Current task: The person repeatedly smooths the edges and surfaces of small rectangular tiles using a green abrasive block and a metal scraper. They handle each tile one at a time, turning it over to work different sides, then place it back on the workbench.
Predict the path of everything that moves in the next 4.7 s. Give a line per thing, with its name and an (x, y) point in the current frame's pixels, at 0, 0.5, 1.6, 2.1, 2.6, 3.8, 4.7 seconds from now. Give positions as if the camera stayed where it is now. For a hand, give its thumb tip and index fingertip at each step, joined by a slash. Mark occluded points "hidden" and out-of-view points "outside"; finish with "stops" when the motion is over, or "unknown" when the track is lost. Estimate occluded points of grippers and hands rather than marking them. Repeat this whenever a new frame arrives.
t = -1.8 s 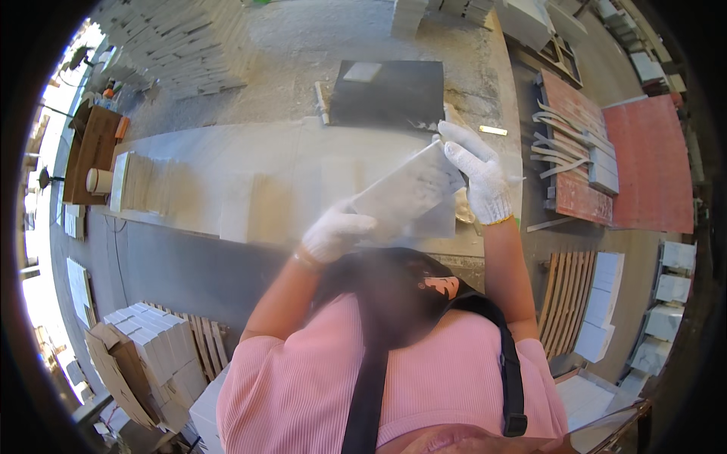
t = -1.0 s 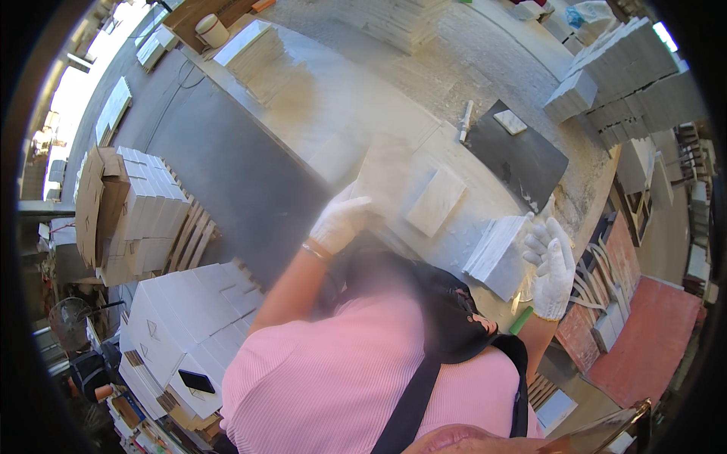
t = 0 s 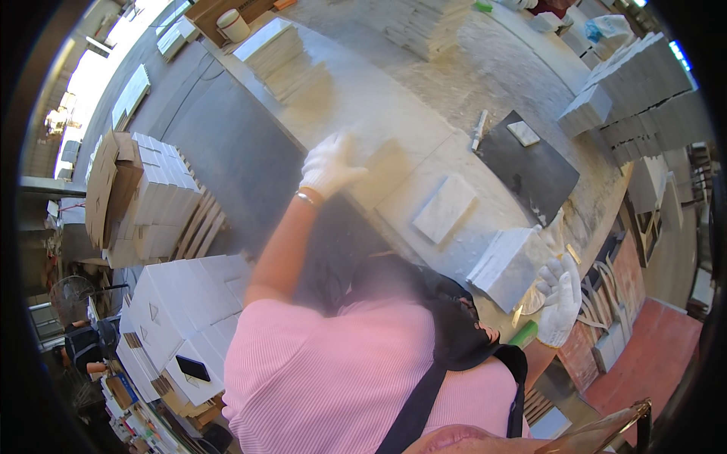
white marble rectangular tile: (354, 153) (368, 147) (368, 147) (368, 147) (368, 147) hidden hidden
white marble rectangular tile: (515, 270) (515, 270) (515, 270) (515, 270) (509, 271) (345, 148) (346, 151)
left hand: (363, 173)/(349, 129) (369, 169)/(353, 124) (382, 152)/(383, 133) (466, 246)/(473, 232) (481, 264)/(481, 245) (329, 142)/(335, 134) (356, 170)/(337, 121)
right hand: (568, 274)/(566, 256) (565, 286)/(565, 270) (480, 309)/(485, 289) (511, 307)/(515, 294) (500, 302)/(505, 288) (540, 295)/(539, 280) (548, 295)/(545, 278)

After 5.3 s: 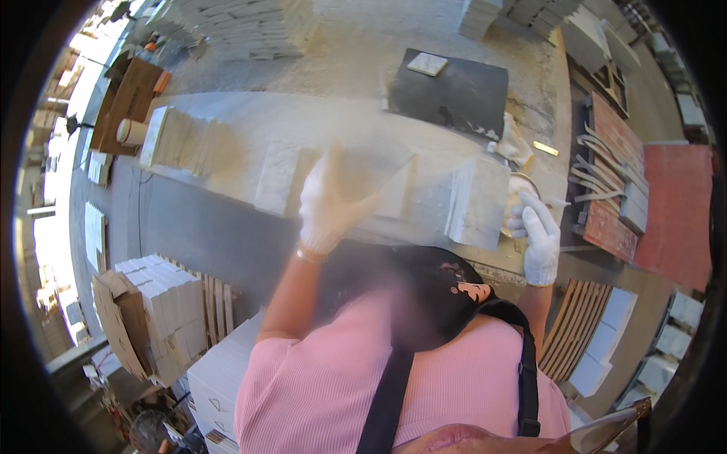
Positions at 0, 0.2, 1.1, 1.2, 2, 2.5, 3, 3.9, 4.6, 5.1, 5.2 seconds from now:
white marble rectangular tile: (485, 203) (485, 203) (477, 214) (479, 214) (300, 162) (266, 185) (283, 162) (282, 175) stops
left hand: (374, 194)/(336, 141) (453, 225)/(462, 166) (412, 192)/(413, 176) (417, 192)/(421, 179) (293, 185)/(297, 180) (249, 199)/(246, 203) (304, 168)/(273, 132) (295, 159)/(282, 134) (366, 183)/(365, 157) (458, 206)/(472, 155) (461, 206)/(473, 154)
right hand: (530, 210)/(522, 195) (524, 210)/(519, 192) (520, 229)/(515, 215) (522, 229)/(516, 214) (527, 206)/(518, 188) (539, 203)/(532, 186) (536, 211)/(530, 194) (461, 182)/(469, 152) (496, 250)/(503, 222) (457, 242)/(497, 196) (460, 242)/(500, 195)

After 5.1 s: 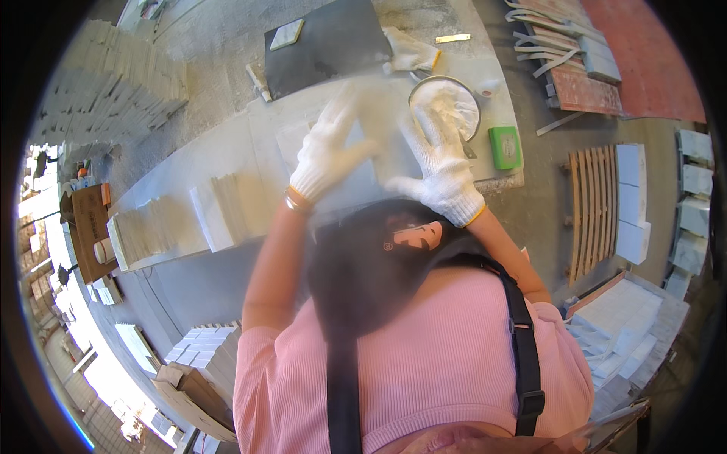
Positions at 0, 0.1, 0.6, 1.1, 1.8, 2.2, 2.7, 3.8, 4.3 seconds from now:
white marble rectangular tile: (398, 148) (398, 148) (398, 148) (399, 151) (392, 139) (411, 138) (418, 144) (405, 159) (396, 154)
left hand: (374, 148)/(358, 92) (377, 146)/(359, 90) (367, 142)/(347, 96) (317, 146)/(327, 131) (373, 133)/(370, 98) (400, 125)/(402, 97) (409, 130)/(411, 102) (359, 163)/(364, 143) (352, 161)/(355, 140)
right hand: (396, 183)/(407, 116) (398, 182)/(408, 113) (437, 170)/(439, 145) (452, 157)/(441, 151) (443, 176)/(435, 163) (440, 193)/(436, 172) (431, 191)/(424, 170) (472, 114)/(448, 106) (451, 147)/(437, 114)

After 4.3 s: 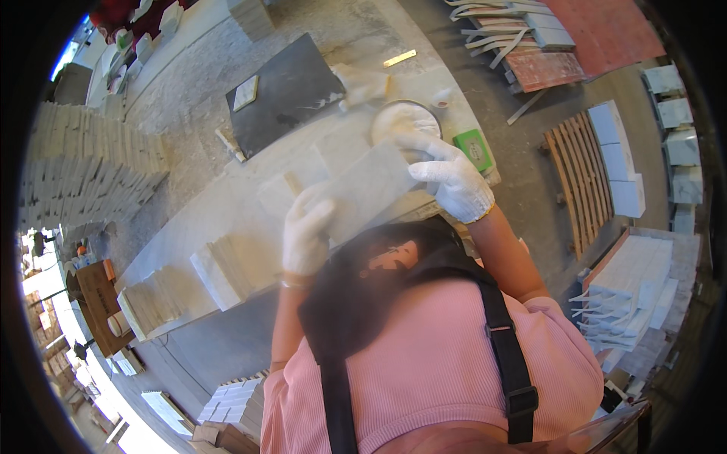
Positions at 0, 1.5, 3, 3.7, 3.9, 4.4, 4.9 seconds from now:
green abrasive block: (474, 151) (479, 145) (401, 186) (403, 147) (409, 176) (477, 145) (472, 152)
left hand: (328, 205)/(328, 183) (377, 200)/(365, 164) (378, 212)/(371, 176) (383, 205)/(380, 174) (383, 206)/(381, 174) (336, 204)/(314, 174) (310, 205)/(321, 195)
right hand: (415, 169)/(396, 141) (474, 155)/(485, 123) (398, 197)/(397, 151) (404, 177)/(404, 126) (409, 193)/(407, 142) (467, 152)/(482, 128) (400, 153)/(396, 135)

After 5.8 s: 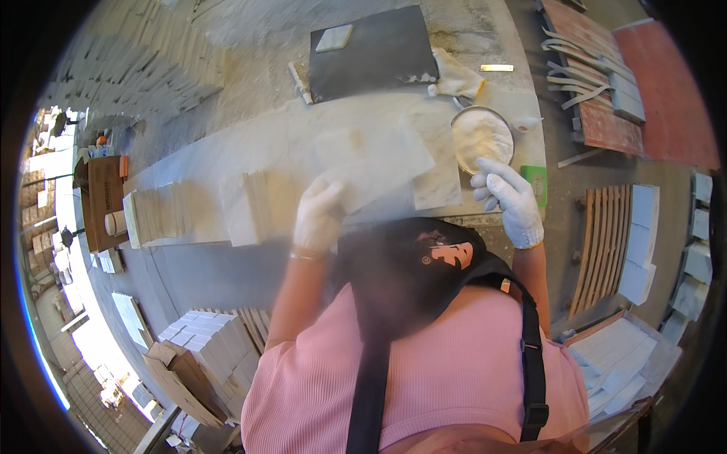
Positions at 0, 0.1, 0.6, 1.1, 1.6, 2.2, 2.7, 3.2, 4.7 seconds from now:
white marble rectangular tile: (382, 168) (338, 165) stops
left hand: (341, 185)/(350, 170) (322, 192)/(326, 176) (347, 200)/(346, 187) (348, 196)/(344, 186) (331, 212)/(316, 203) (364, 147)/(349, 123) (355, 145)/(346, 128) (351, 142)/(340, 123) (405, 203)/(411, 184)
right hand: (492, 177)/(480, 161) (495, 175)/(483, 161) (498, 166)/(489, 149) (494, 164)/(486, 146) (501, 167)/(493, 149) (485, 170)/(483, 149) (401, 142)/(402, 101) (441, 215)/(423, 202) (454, 181)/(462, 160)

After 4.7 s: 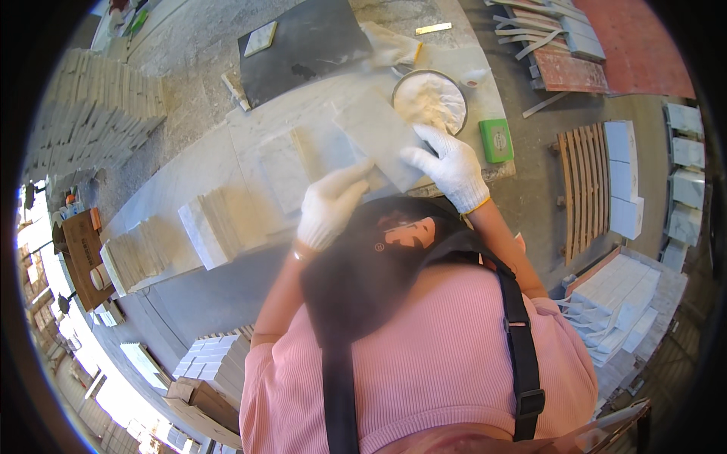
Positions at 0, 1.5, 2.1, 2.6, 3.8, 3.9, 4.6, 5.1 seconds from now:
white marble rectangular tile: (383, 141) (400, 167) (380, 170) (317, 169) (286, 174) (288, 171) (278, 169) hidden
left hand: (361, 187)/(365, 166) (392, 172)/(390, 132) (374, 177)/(368, 135) (305, 171)/(296, 144) (292, 161)/(261, 147) (302, 156)/(267, 140) (319, 175)/(236, 131) (337, 185)/(249, 126)
right hand: (406, 153)/(413, 129) (443, 78)/(427, 79) (404, 106)/(396, 85) (430, 120)/(422, 100) (371, 177)/(352, 146) (382, 188)/(360, 162) (402, 149)/(391, 114) (377, 165)/(362, 125)

